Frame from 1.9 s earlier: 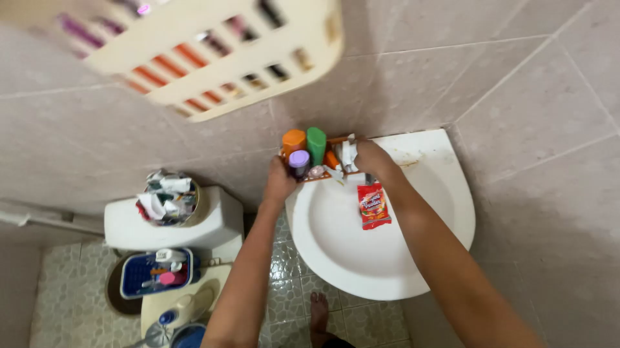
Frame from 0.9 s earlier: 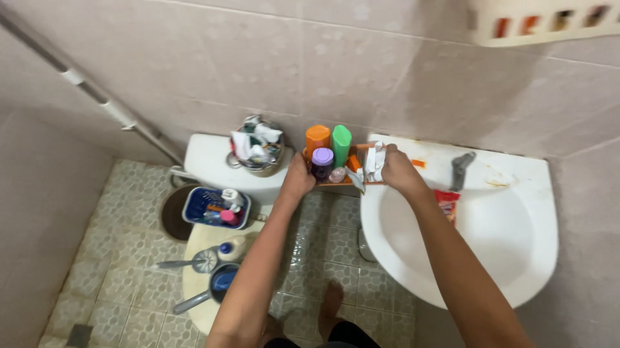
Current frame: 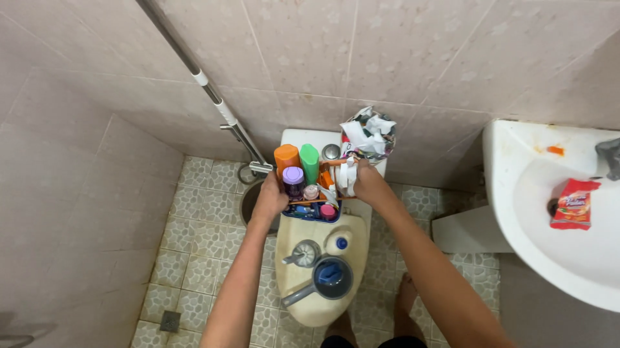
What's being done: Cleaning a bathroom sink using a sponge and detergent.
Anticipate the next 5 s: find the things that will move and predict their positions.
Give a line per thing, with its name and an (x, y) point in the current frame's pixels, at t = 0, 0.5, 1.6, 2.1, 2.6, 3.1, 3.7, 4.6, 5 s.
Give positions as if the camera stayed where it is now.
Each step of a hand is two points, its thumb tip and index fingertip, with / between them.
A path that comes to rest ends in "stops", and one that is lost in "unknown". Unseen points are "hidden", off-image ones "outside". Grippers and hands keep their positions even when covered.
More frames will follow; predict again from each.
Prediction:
orange basket of toiletry bottles: (317, 181) (304, 181) (287, 144) (290, 131) (293, 127) (303, 133) stops
red detergent sachet: (574, 204) (574, 204) (574, 204) (574, 204) (574, 204) (574, 204) (574, 204) (572, 194) (550, 199)
left hand: (283, 192)/(280, 177) (271, 187)/(269, 177) (262, 151)/(260, 142) (272, 144)/(267, 133) (274, 138)/(273, 132) (258, 166)/(250, 159) (415, 222)/(413, 216) (557, 155)/(549, 149) (546, 149)/(548, 146)
right hand: (359, 177)/(358, 165) (346, 184)/(345, 171) (312, 152)/(324, 135) (305, 147)/(323, 122) (300, 161)/(305, 128) (314, 184)/(312, 176) (494, 256)/(487, 249) (564, 201)/(602, 198) (550, 206)/(588, 194)

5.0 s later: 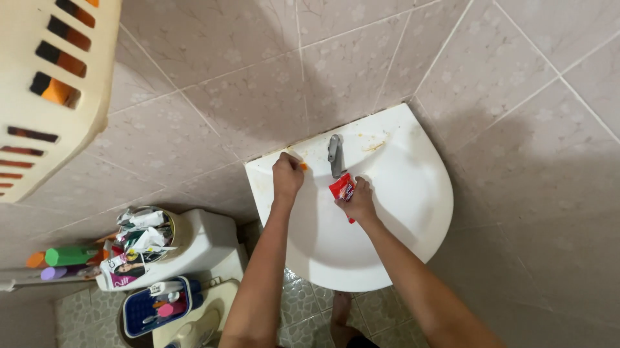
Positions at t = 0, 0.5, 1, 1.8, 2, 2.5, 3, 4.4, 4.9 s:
red detergent sachet: (343, 189) (345, 200) (294, 209) (252, 232) (212, 243) (153, 275) (205, 273) (282, 159) (282, 159)
small orange razor: (303, 166) (274, 190) (132, 245) hidden hidden hidden hidden hidden hidden
left hand: (295, 165)/(294, 162) (266, 195)/(267, 191) (117, 250)/(117, 255) (100, 253)/(95, 250) (134, 267)/(130, 257) (125, 276)/(119, 261) (198, 291)/(200, 263) (256, 214)/(254, 209) outside
right hand: (336, 201)/(357, 176) (337, 210)/(345, 186) (283, 228)/(292, 194) (239, 253)/(251, 218) (201, 265)/(209, 229) (139, 299)/(145, 260) (196, 289)/(192, 266) (323, 166)/(333, 151) (211, 338)/(209, 335)

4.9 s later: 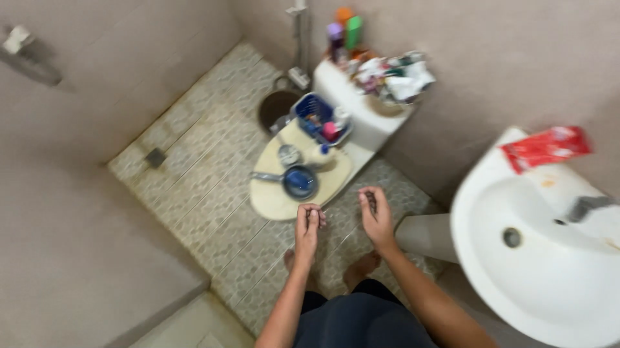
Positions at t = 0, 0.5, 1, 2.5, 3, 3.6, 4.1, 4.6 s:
grey plastic water dipper: (299, 182) (299, 182) (279, 190) (538, 251) (538, 254) (548, 265) (548, 265) (549, 257)
blue scrub brush: (300, 180) (300, 180) (281, 187) (603, 273) (603, 273) (603, 273) (603, 273) (610, 267)
metal faucet lever: (593, 203) hidden hidden (606, 220) (605, 222) outside outside outside
left hand: (314, 211)/(318, 209) (241, 203)/(241, 190) (260, 193)/(255, 192) (506, 245)/(501, 235) (504, 245)/(500, 234) (551, 248)/(550, 237) (556, 241)/(546, 237) (497, 241)/(492, 224)
right hand: (361, 195)/(362, 191) (281, 190)/(281, 182) (280, 199)/(277, 193) (567, 215)/(569, 227) (573, 231)/(578, 224) (597, 233)/(613, 234) (592, 239)/(614, 219) (525, 254)/(535, 252)

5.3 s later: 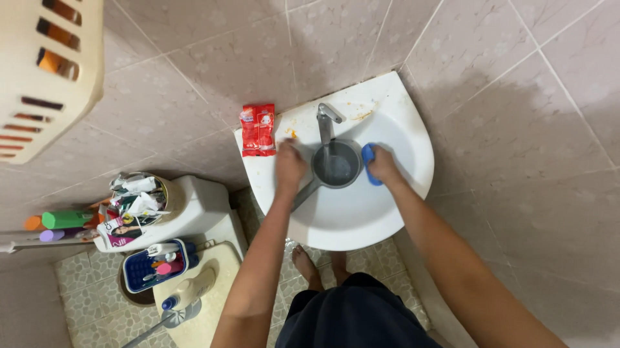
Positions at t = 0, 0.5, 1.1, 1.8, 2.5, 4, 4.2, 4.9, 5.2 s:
red detergent sachet: (258, 130) (265, 132) (371, 174) (367, 153) (368, 157) (366, 174) (338, 186) (241, 213) (240, 213)
blue scrub brush: (371, 162) (362, 170) hidden hidden hidden hidden (357, 182) stops
left hand: (295, 152)/(292, 140) (254, 137)/(247, 134) (362, 178)/(361, 176) (370, 165)/(371, 165) (373, 167)/(372, 163) (358, 182)/(351, 171) (329, 193)/(318, 182) (245, 220)/(232, 215) (242, 219)/(233, 216)
right hand: (371, 158)/(371, 146) (368, 171)/(366, 160) (376, 158)/(374, 155) (366, 138)/(370, 139) (366, 137)/(369, 139) (382, 164)/(373, 155) (366, 165)/(356, 158) (333, 174)/(334, 172) (335, 172)/(337, 168)

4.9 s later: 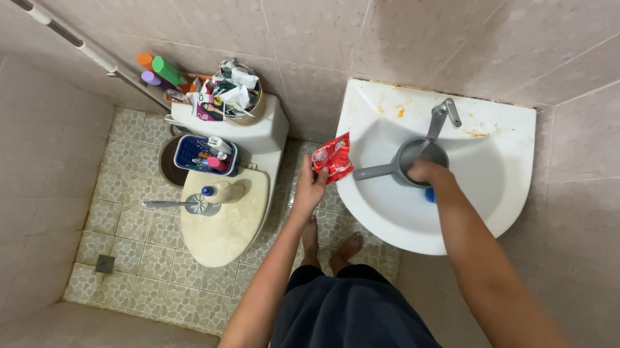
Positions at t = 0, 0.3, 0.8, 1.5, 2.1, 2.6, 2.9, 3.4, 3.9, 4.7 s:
red detergent sachet: (332, 159) (332, 157) (331, 158) (331, 161) (250, 168) (191, 117) (208, 102) (204, 112) (192, 122) (212, 153)
left hand: (326, 167)/(316, 156) (326, 165)/(318, 157) (327, 164)/(320, 153) (322, 171)/(307, 155) (224, 179)/(208, 173) (172, 130)/(165, 132) (189, 113)/(183, 107) (186, 117)/(173, 108) (165, 114)/(159, 112) (165, 144)/(162, 132)
right hand: (411, 173)/(410, 173) (412, 173)/(414, 171) (420, 169)/(418, 167) (367, 166)/(360, 150) (248, 164)/(242, 149) (221, 166)/(218, 155) (228, 167)/(227, 157) (238, 170)/(239, 162) (255, 179)/(257, 172) (266, 186)/(265, 184)

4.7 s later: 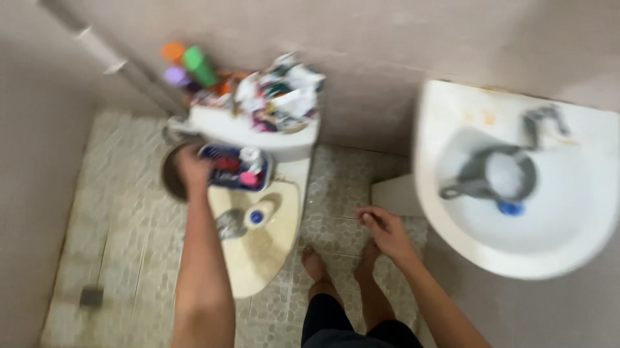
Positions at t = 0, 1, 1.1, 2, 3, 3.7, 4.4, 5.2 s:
left hand: (209, 160)/(204, 146) (514, 160)/(513, 154) (511, 158)/(510, 154) (469, 214)/(466, 212) outside outside outside outside
right hand: (365, 216)/(358, 212) (606, 137)/outside (561, 133)/(586, 123) (507, 191)/(506, 184) outside outside outside outside

